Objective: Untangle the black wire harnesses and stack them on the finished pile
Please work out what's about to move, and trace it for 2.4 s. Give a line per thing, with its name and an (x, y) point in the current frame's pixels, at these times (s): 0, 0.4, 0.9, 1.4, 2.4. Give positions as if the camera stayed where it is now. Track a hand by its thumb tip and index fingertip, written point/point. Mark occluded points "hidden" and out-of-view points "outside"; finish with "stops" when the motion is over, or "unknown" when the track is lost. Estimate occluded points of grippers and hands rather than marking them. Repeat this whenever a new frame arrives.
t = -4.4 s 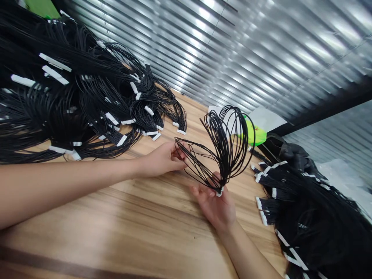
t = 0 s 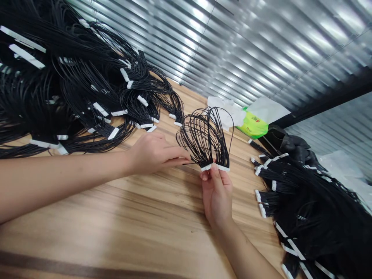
black wire harness with white connectors: (206, 141) (199, 143) (196, 144) (203, 141) (204, 141)
left hand: (187, 161)/(186, 157) (184, 159)/(194, 162) (188, 163)/(185, 163) (186, 190)/(173, 178) (182, 141)/(177, 139)
right hand: (213, 164)/(210, 165) (206, 166)/(201, 165) (199, 167)/(195, 169) (212, 163)/(211, 166) (212, 167)/(209, 173)

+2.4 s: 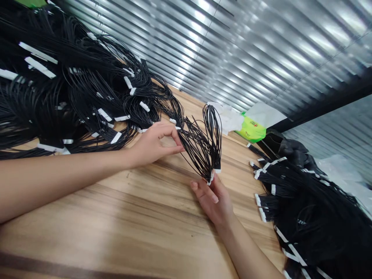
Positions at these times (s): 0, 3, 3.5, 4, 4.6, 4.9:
black wire harness with white connectors: (203, 146) (164, 168) (161, 169) (188, 150) (195, 146) (205, 144)
right hand: (212, 171)/(209, 177) (194, 183)/(185, 185) (190, 186)/(181, 188) (204, 172)/(200, 170) (210, 167)/(205, 166) (216, 166)/(214, 169)

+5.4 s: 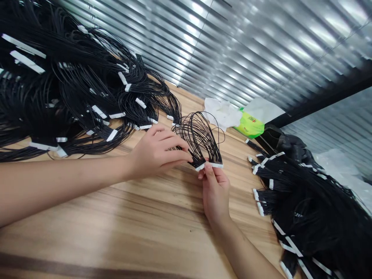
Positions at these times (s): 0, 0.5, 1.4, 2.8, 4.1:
black wire harness with white connectors: (199, 142) (196, 143) (195, 142) (214, 143) (204, 144)
left hand: (184, 159)/(190, 160) (184, 161)/(189, 163) (188, 186)/(179, 176) (185, 159)/(190, 160) (181, 134)/(179, 137)
right hand: (207, 163)/(201, 164) (202, 164)/(197, 167) (206, 161)/(203, 161) (216, 170)/(215, 168) (213, 165)/(211, 169)

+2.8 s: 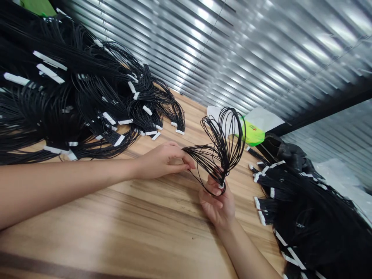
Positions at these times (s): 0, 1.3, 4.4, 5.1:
black wire harness with white connectors: (218, 151) (208, 152) (186, 154) (200, 150)
left hand: (190, 165)/(194, 167) (186, 141)/(184, 144) unknown
right hand: (220, 177)/(218, 175) (217, 172)/(214, 176) (206, 174)/(203, 171) (207, 171)/(202, 168)

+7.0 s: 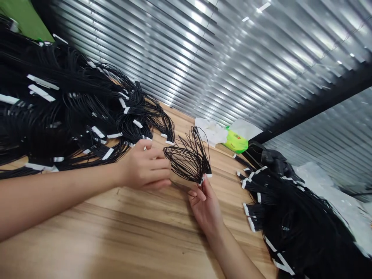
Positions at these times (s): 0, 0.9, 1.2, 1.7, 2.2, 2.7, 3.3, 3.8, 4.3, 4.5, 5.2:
black wire harness with white connectors: (191, 158) (185, 161) (186, 162) (169, 176) (163, 175) (162, 176) (168, 172) (186, 160) (173, 165) (171, 165) (181, 170)
left hand: (173, 178)/(167, 173) (169, 145)/(173, 147) (171, 145)/(172, 149) (178, 161)/(173, 163) (179, 171)/(179, 172) (179, 170)/(180, 169) (180, 163)/(183, 162) (190, 190)/(194, 189) (187, 182)/(199, 192) (185, 183)/(195, 188) (184, 175)/(183, 202)
right hand: (204, 176)/(202, 178) (199, 178)/(198, 176) (201, 176)/(198, 175) (194, 184)/(190, 184) (185, 188)/(178, 187) (183, 189)/(177, 186) (189, 183)/(185, 181) (197, 180)/(195, 180) (176, 190)/(168, 193) (173, 192)/(165, 195) (189, 193)/(180, 198)

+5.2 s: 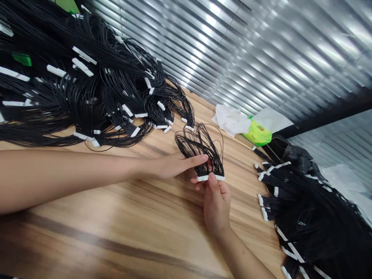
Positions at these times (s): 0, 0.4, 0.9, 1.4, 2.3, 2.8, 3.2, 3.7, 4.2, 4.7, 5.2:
black wire harness with white connectors: (203, 152) (212, 147) (212, 147) (209, 148) (206, 149) (213, 146) (215, 146) (213, 149) (213, 146) (228, 142) (229, 141)
left hand: (209, 155)/(204, 181) (202, 167)/(203, 164) (200, 161)/(207, 160) (201, 160)/(200, 158) (200, 166)/(192, 159) (198, 164)/(192, 161) (198, 156)/(194, 156) (195, 145)/(191, 147) (198, 152)/(196, 151) (195, 185)/(199, 194) (201, 166)/(202, 152)
right hand: (210, 173)/(200, 177) (214, 167)/(208, 174) (212, 166)/(204, 171) (208, 168)/(201, 177) (207, 168)/(201, 174) (226, 163)/(218, 167) (227, 163)/(219, 172) (216, 171)/(207, 171) (213, 174)/(206, 171) (225, 170)/(217, 174) (225, 172)/(216, 174)

